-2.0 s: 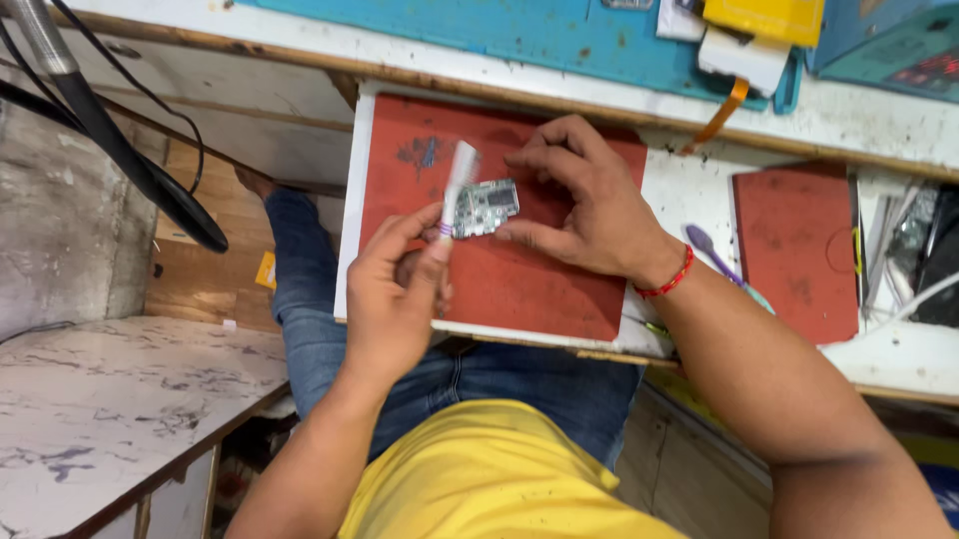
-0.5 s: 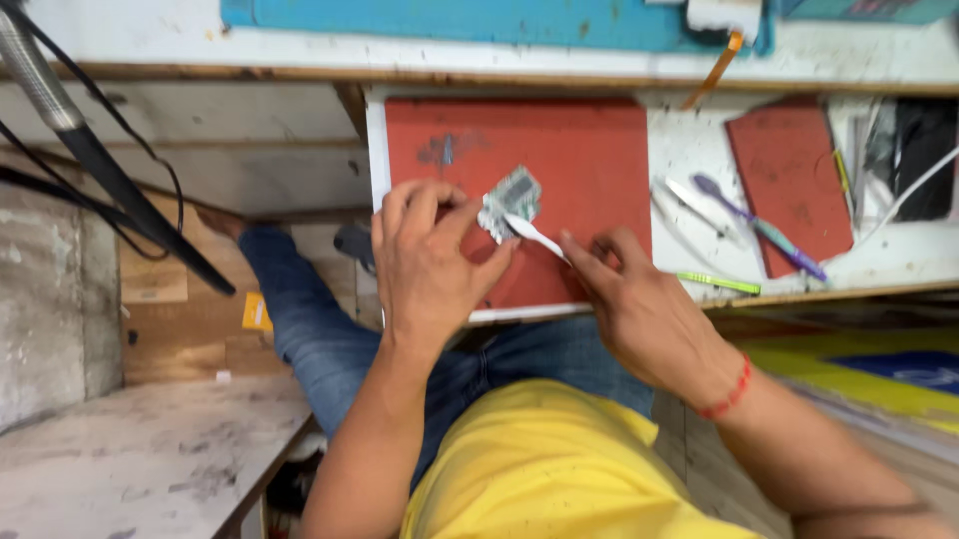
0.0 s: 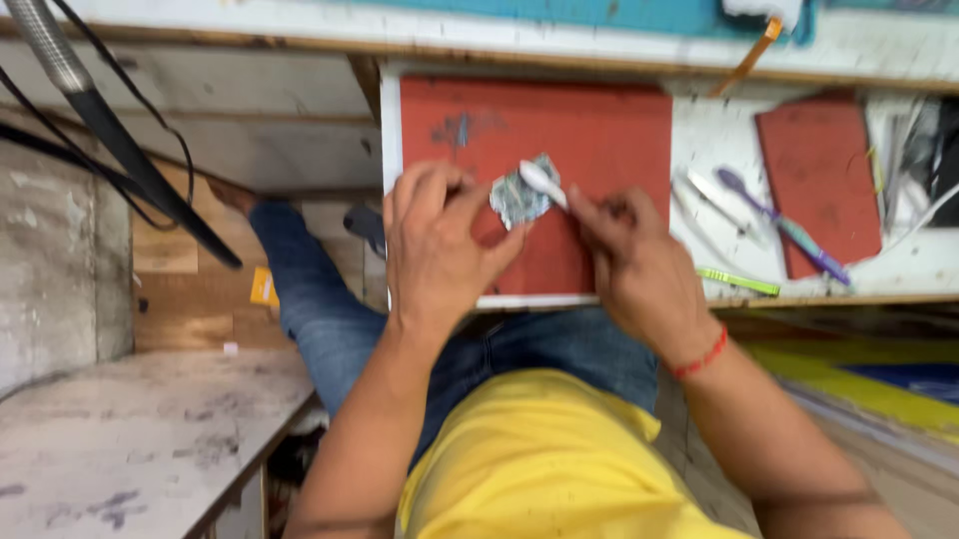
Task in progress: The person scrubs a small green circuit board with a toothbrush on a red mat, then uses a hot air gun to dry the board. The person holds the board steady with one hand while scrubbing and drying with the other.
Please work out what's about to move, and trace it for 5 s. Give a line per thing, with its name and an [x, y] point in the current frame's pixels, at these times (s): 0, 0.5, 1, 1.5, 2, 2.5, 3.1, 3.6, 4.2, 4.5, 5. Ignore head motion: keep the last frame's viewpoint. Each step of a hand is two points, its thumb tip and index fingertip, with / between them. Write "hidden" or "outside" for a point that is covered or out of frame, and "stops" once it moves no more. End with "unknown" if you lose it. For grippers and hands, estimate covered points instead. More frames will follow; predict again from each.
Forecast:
small green circuit board: [524, 193] [519, 191] [525, 188] [518, 198] [518, 198] [545, 212] [529, 200] [519, 193] [500, 209] [510, 205] [514, 194]
white toothbrush with purple trim: [557, 195] [562, 172] [541, 203] [553, 198] [547, 211] [561, 210] [537, 233] [516, 231] [557, 188] [526, 230] [531, 229]
left hand: [528, 221]/[499, 174] [516, 226]/[489, 190] [518, 230]/[489, 192] [653, 475]/[610, 356] [529, 389]/[493, 300] [556, 257]/[523, 185] [516, 239]/[494, 172] [507, 233]/[474, 161] [509, 227]/[481, 173] [516, 229]/[482, 186] [507, 234]/[476, 195]
right hand: [593, 239]/[569, 194] [607, 229]/[567, 178] [598, 252]/[557, 204] [582, 241]/[562, 209] [585, 250]/[564, 215] [596, 255]/[577, 211] [602, 274]/[566, 221] [586, 260]/[547, 220] [584, 243]/[554, 201] [591, 248]/[548, 205] [581, 254]/[538, 211]

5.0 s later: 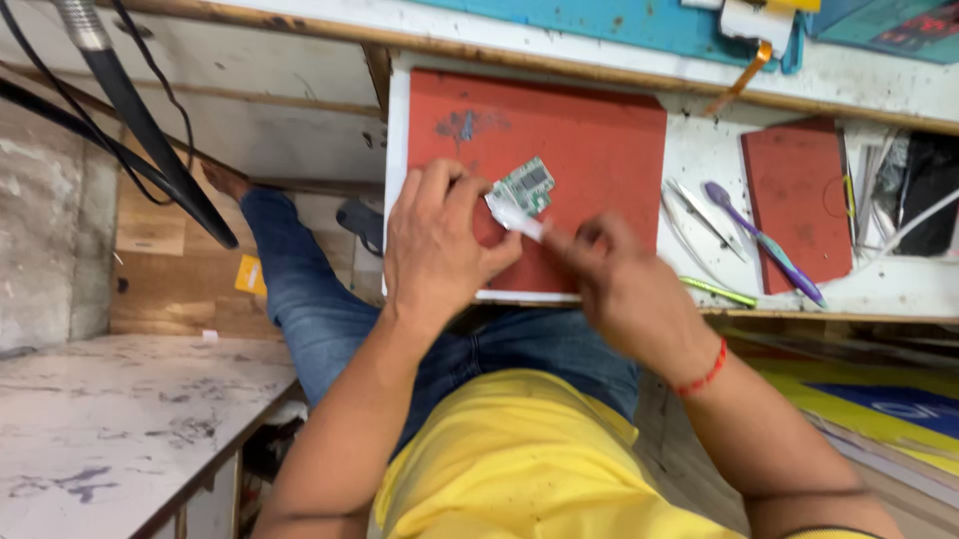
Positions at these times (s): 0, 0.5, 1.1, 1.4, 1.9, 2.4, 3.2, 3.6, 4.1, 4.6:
small green circuit board: [521, 192] [522, 191] [522, 198] [521, 199] [529, 207] [509, 221] [541, 179] [535, 180] [531, 182] [508, 188]
white toothbrush with purple trim: [533, 229] [562, 183] [524, 227] [545, 215] [552, 238] [548, 191] [524, 222] [545, 185] [564, 165] [544, 190]
left hand: [510, 233]/[483, 192] [512, 232]/[487, 193] [522, 224]/[493, 180] [521, 228]/[493, 184] [528, 238]/[491, 180] [522, 230]/[494, 198] [523, 218]/[496, 180] [512, 221]/[485, 186] [519, 225]/[487, 185] [520, 223]/[494, 175]
right hand: [580, 257]/[541, 212] [604, 257]/[571, 213] [593, 256]/[551, 210] [588, 258]/[554, 215] [593, 269]/[557, 227] [585, 259]/[555, 212] [598, 234]/[551, 204] [592, 225]/[555, 193] [595, 227]/[568, 184] [574, 245]/[551, 202]

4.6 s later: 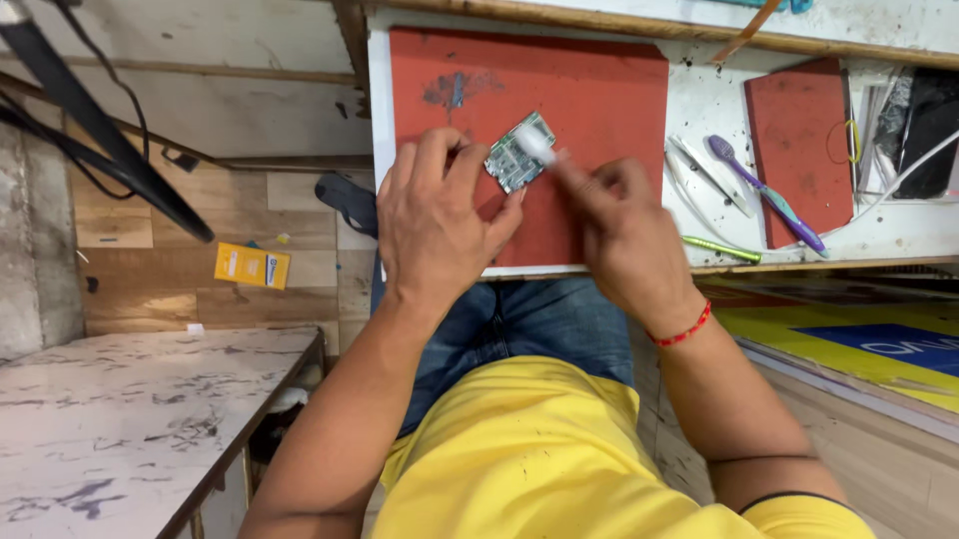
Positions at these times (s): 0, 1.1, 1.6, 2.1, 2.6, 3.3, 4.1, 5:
white toothbrush with purple trim: [547, 156] [534, 185] [573, 153] [567, 135] [556, 163] [557, 151] [530, 198] [524, 206]
left hand: [527, 192]/[498, 140] [529, 194]/[503, 144] [527, 200]/[498, 151] [526, 206]/[495, 161] stops
right hand: [581, 212]/[556, 168] [598, 218]/[560, 170] [609, 216]/[576, 173] [599, 204]/[560, 162] [595, 208]/[562, 159] [598, 207]/[552, 149] [599, 221]/[548, 171] [601, 212]/[549, 170]

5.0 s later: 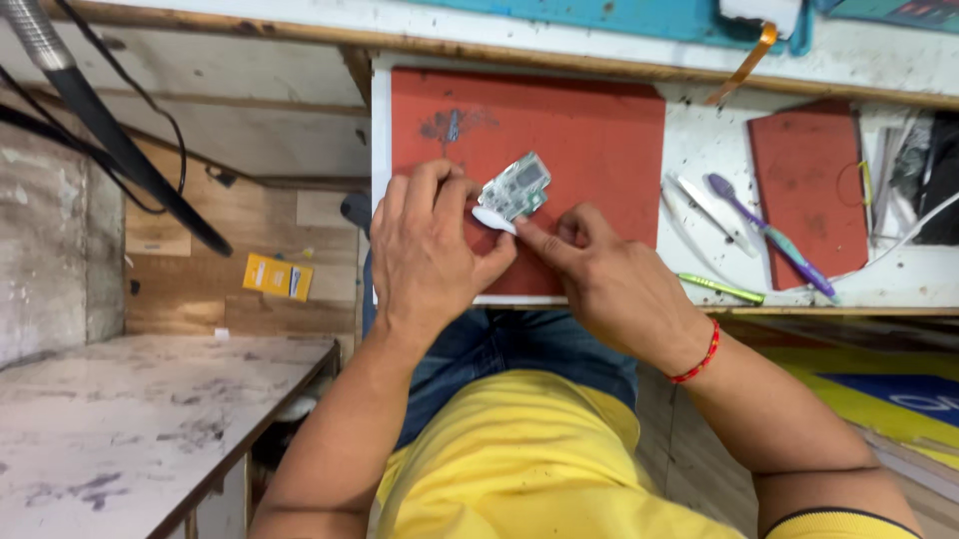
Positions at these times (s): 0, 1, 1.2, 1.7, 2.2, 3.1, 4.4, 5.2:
white toothbrush with purple trim: [508, 228] [522, 206] [519, 222] [516, 210] [519, 203] [490, 180] [534, 164] [501, 205]
right hand: [585, 238]/[533, 195] [570, 233]/[527, 186] [582, 245]/[536, 200] [581, 232]/[539, 189] [588, 231]/[541, 185] [556, 224]/[514, 178] [583, 227]/[536, 173] [579, 241]/[532, 195]

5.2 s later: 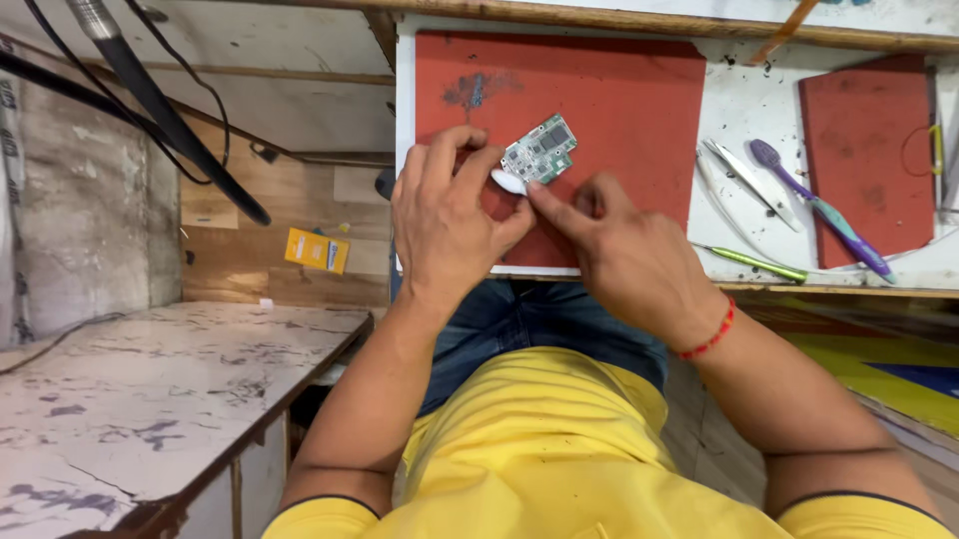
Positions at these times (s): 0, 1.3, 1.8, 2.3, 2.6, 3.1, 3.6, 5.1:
small green circuit board: [538, 151] [535, 161] [532, 166] [538, 161] [547, 147] [543, 147] [536, 149] [547, 170]
white toothbrush with purple trim: [521, 189] [560, 131] [562, 147] [577, 135] [539, 188] [558, 169] [557, 136] [684, 161]
right hand: [600, 226]/[553, 179] [619, 210]/[573, 157] [614, 216]/[566, 167] [613, 195]/[564, 138] [625, 214]/[571, 166] [628, 225]/[575, 165] [605, 202]/[554, 151] [651, 149]/[662, 119]

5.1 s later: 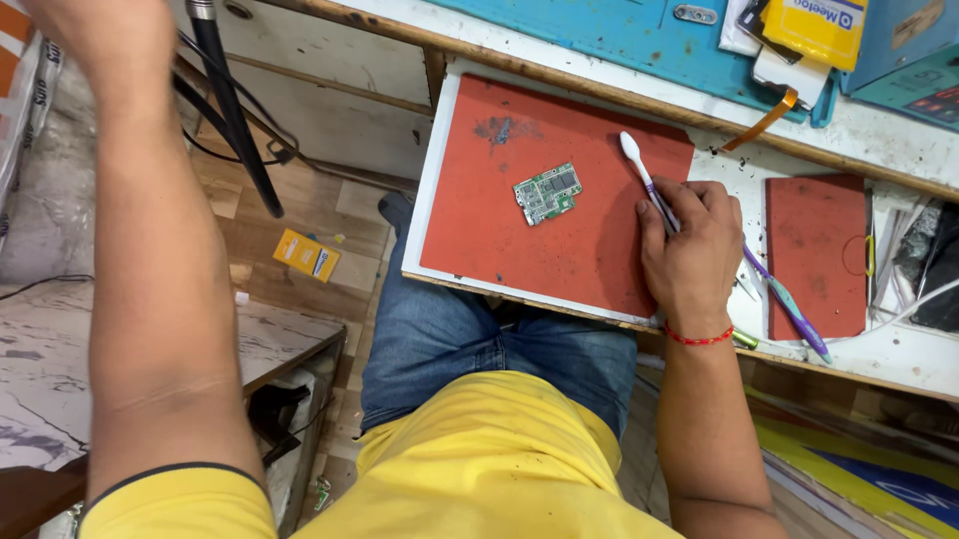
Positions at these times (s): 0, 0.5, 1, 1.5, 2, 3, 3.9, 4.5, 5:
small green circuit board: [547, 193] [547, 193] [547, 193] [540, 193] [535, 192] [531, 177] [535, 170] [533, 164] [537, 156]
white toothbrush with purple trim: [656, 199] [653, 191] [636, 119] stops
black hot air gun with hose: [202, 15] [276, 22] [335, 27] [478, 165] [383, 164] [378, 178] [389, 169] [407, 177] [416, 176]
right hand: [637, 194]/[649, 170] [638, 202]/[653, 179] [627, 193]/[689, 144] [499, 203]/[539, 135] [584, 197]/[551, 157] [569, 189]/[557, 151] [570, 180]/[555, 140] [565, 175]/[556, 134] [570, 170]/[559, 129]

